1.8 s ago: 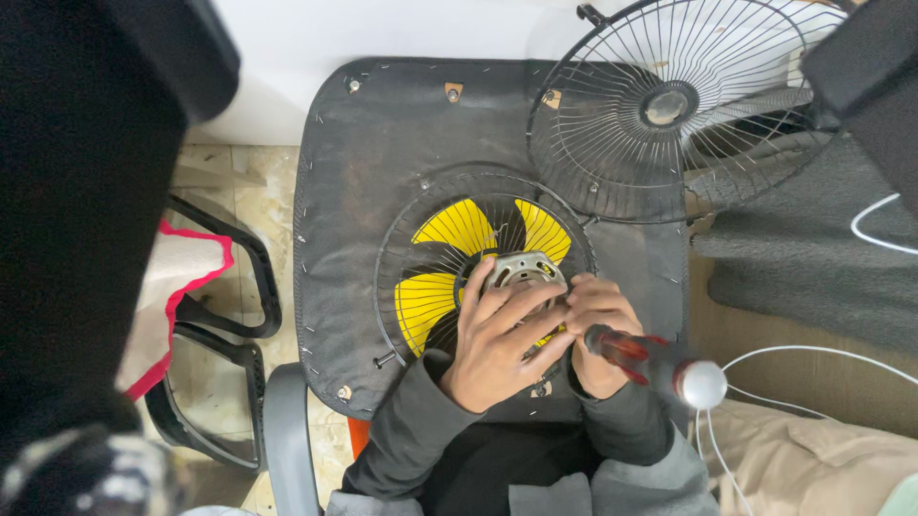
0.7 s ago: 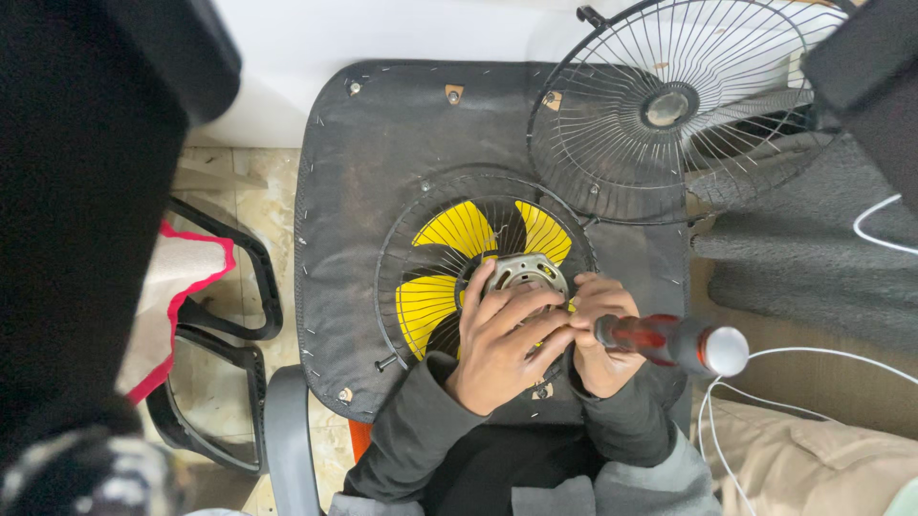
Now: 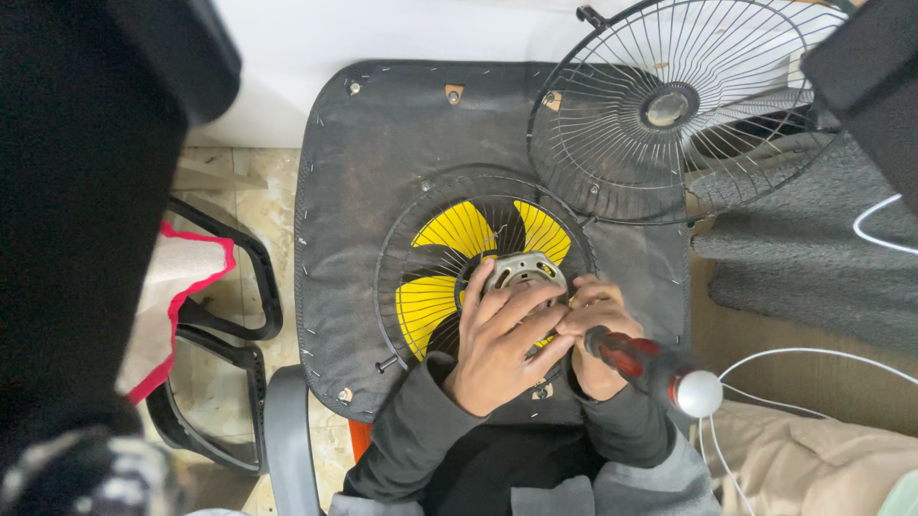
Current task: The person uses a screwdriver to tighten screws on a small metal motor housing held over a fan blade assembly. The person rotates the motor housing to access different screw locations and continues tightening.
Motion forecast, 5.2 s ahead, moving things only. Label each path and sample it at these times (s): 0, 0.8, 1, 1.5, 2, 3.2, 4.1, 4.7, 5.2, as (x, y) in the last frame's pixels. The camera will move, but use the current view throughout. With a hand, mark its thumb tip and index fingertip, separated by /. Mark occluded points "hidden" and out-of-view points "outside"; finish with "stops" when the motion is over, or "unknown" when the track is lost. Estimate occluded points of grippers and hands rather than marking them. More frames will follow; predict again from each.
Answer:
red and black screwdriver: (628, 357) (631, 363) (643, 330) (640, 347) (628, 358) (631, 332) (633, 337) (645, 345) (640, 346)
right hand: (569, 336)/(566, 327) (568, 340)/(575, 328) (585, 340)/(584, 320) (577, 342)/(595, 319) (563, 342)/(570, 327) (580, 334)/(576, 321) stops

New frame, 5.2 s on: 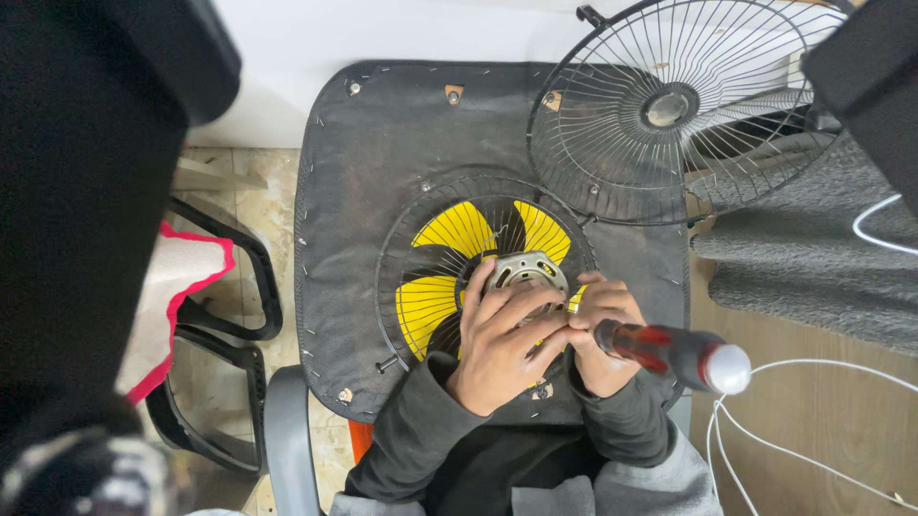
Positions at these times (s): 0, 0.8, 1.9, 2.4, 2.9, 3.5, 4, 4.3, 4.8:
red and black screwdriver: (641, 345) (635, 339) (641, 339) (641, 362) (628, 370) (635, 335) (641, 336) (647, 339) (648, 327)

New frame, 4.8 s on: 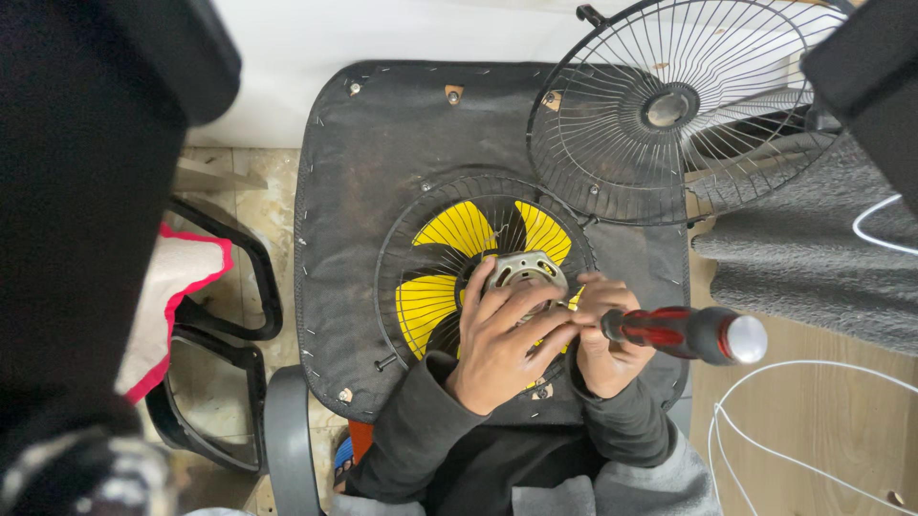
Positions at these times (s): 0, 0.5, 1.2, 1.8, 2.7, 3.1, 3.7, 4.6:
red and black screwdriver: (650, 328) (655, 346) (639, 344) (657, 331) (639, 320) (643, 330) (658, 343) (641, 322)

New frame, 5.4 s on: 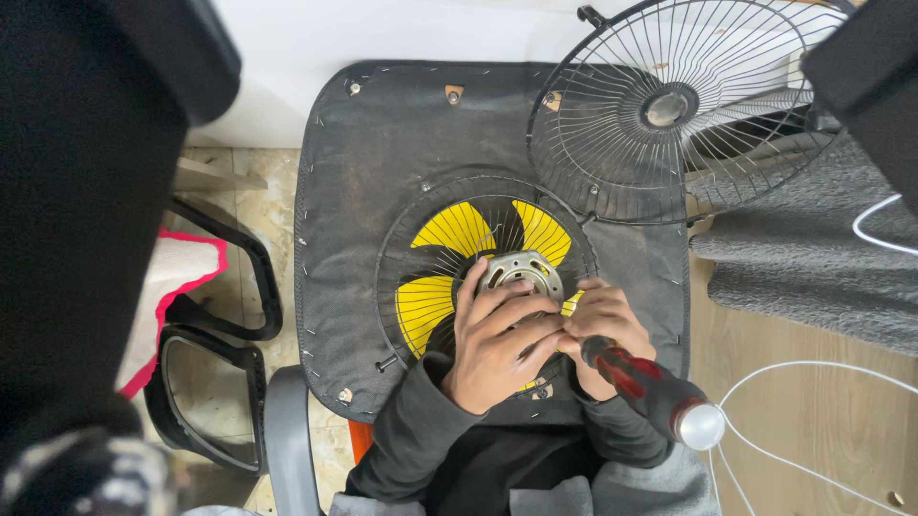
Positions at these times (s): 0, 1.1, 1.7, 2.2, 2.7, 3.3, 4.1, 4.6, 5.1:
red and black screwdriver: (628, 374) (629, 347) (631, 355) (628, 370) (638, 364) (628, 368) (738, 304) (660, 197) (606, 199)
left hand: (564, 336)/(560, 324) (569, 337)/(561, 321) (570, 336)/(568, 322) (568, 335)/(563, 323) (571, 334)/(562, 322) (567, 339)/(560, 322) (538, 324)/(524, 286) (530, 334)/(499, 255) (518, 319)/(487, 241)
right hand: (554, 348)/(575, 327) (565, 344)/(569, 325) (567, 342)/(568, 323) (554, 349)/(569, 328) (565, 352)/(577, 330) (560, 346)/(572, 328) (676, 321)/(649, 315) (637, 212)/(646, 231) (602, 217)/(603, 216)

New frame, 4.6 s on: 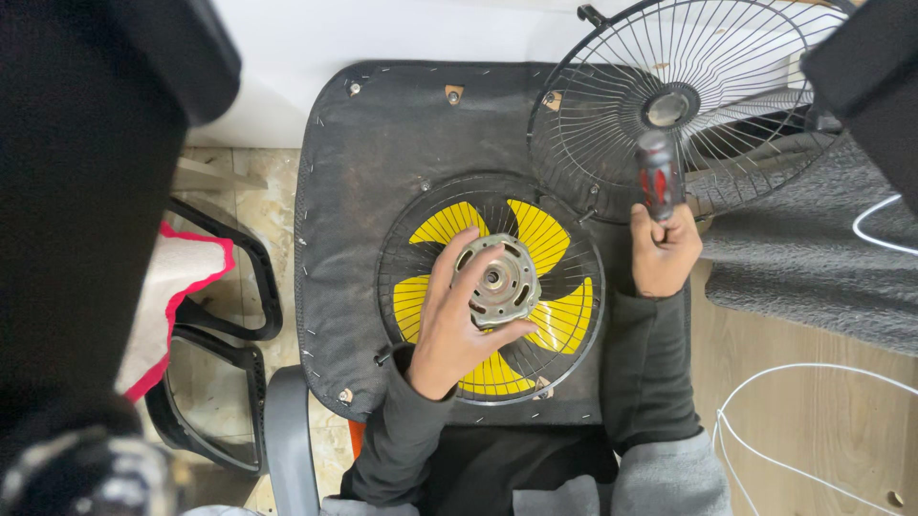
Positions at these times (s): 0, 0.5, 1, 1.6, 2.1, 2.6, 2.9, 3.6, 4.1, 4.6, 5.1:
red and black screwdriver: (660, 193) (606, 195) (606, 190) (569, 209) (556, 274) (521, 374) (496, 442) (590, 478) (636, 217) (628, 212) (651, 244)
metal fan motor with yellow blades and rear grille: (493, 282) (494, 280) (449, 266) (340, 278) (348, 305) (443, 327) (501, 293) (500, 271) (507, 286) (511, 304) (510, 304)
black wire fan guard: (668, 109) (668, 109) (668, 109) (668, 109) (636, 135) (529, 207) (491, 245) (478, 262) (477, 262) (483, 278) (477, 285)
left hand: (530, 329)/(498, 251) (518, 315)/(486, 237) (479, 296)/(428, 226) (380, 313)/(272, 245) (392, 343)/(270, 281) (470, 366)/(407, 292) (519, 344)/(490, 253) (515, 315)/(495, 228) (523, 332)/(518, 243) (525, 354)/(528, 265) (514, 382)/(523, 279)
right hand: (637, 209)/(646, 228) (602, 214)/(603, 213) (602, 210)/(605, 213) (566, 234)/(603, 245) (555, 266)/(566, 263) (518, 353)/(504, 329) (538, 402)/(515, 369) (602, 407)/(612, 393) (609, 205)/(588, 189) (610, 214)/(593, 207) (618, 244)/(625, 232)

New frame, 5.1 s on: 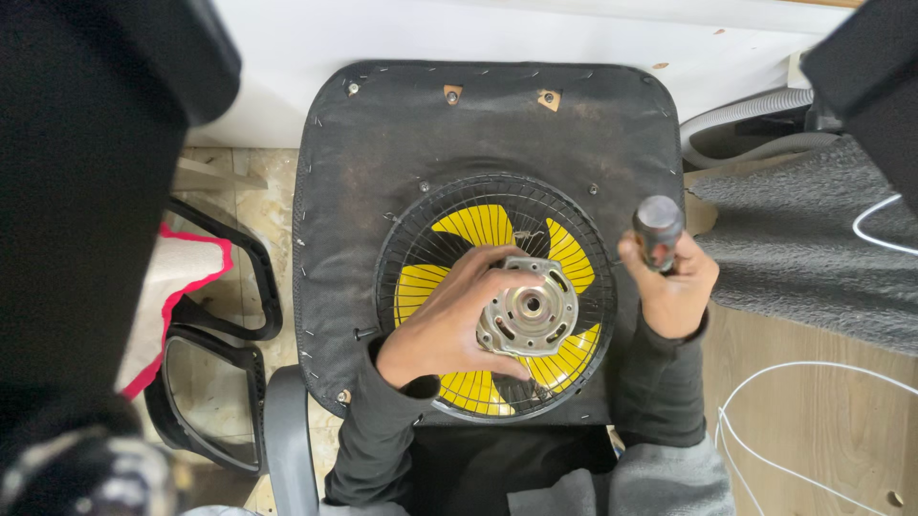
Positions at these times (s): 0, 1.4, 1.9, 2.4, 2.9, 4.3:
red and black screwdriver: (658, 247) (698, 315) (698, 313) (695, 310) (684, 314) (675, 279)
metal fan motor with yellow blades and rear grille: (522, 305) (514, 287) stops
left hand: (526, 382)/(536, 281) (522, 345)/(531, 265) (521, 346)/(530, 264) (522, 346)/(530, 264) (535, 349)/(536, 274) (535, 326)/(526, 256)
right hand: (625, 247)/(633, 235) (630, 338)/(599, 317) (629, 338)/(605, 313) (626, 337)/(599, 314) (607, 332)/(601, 312) (614, 294)/(610, 280)

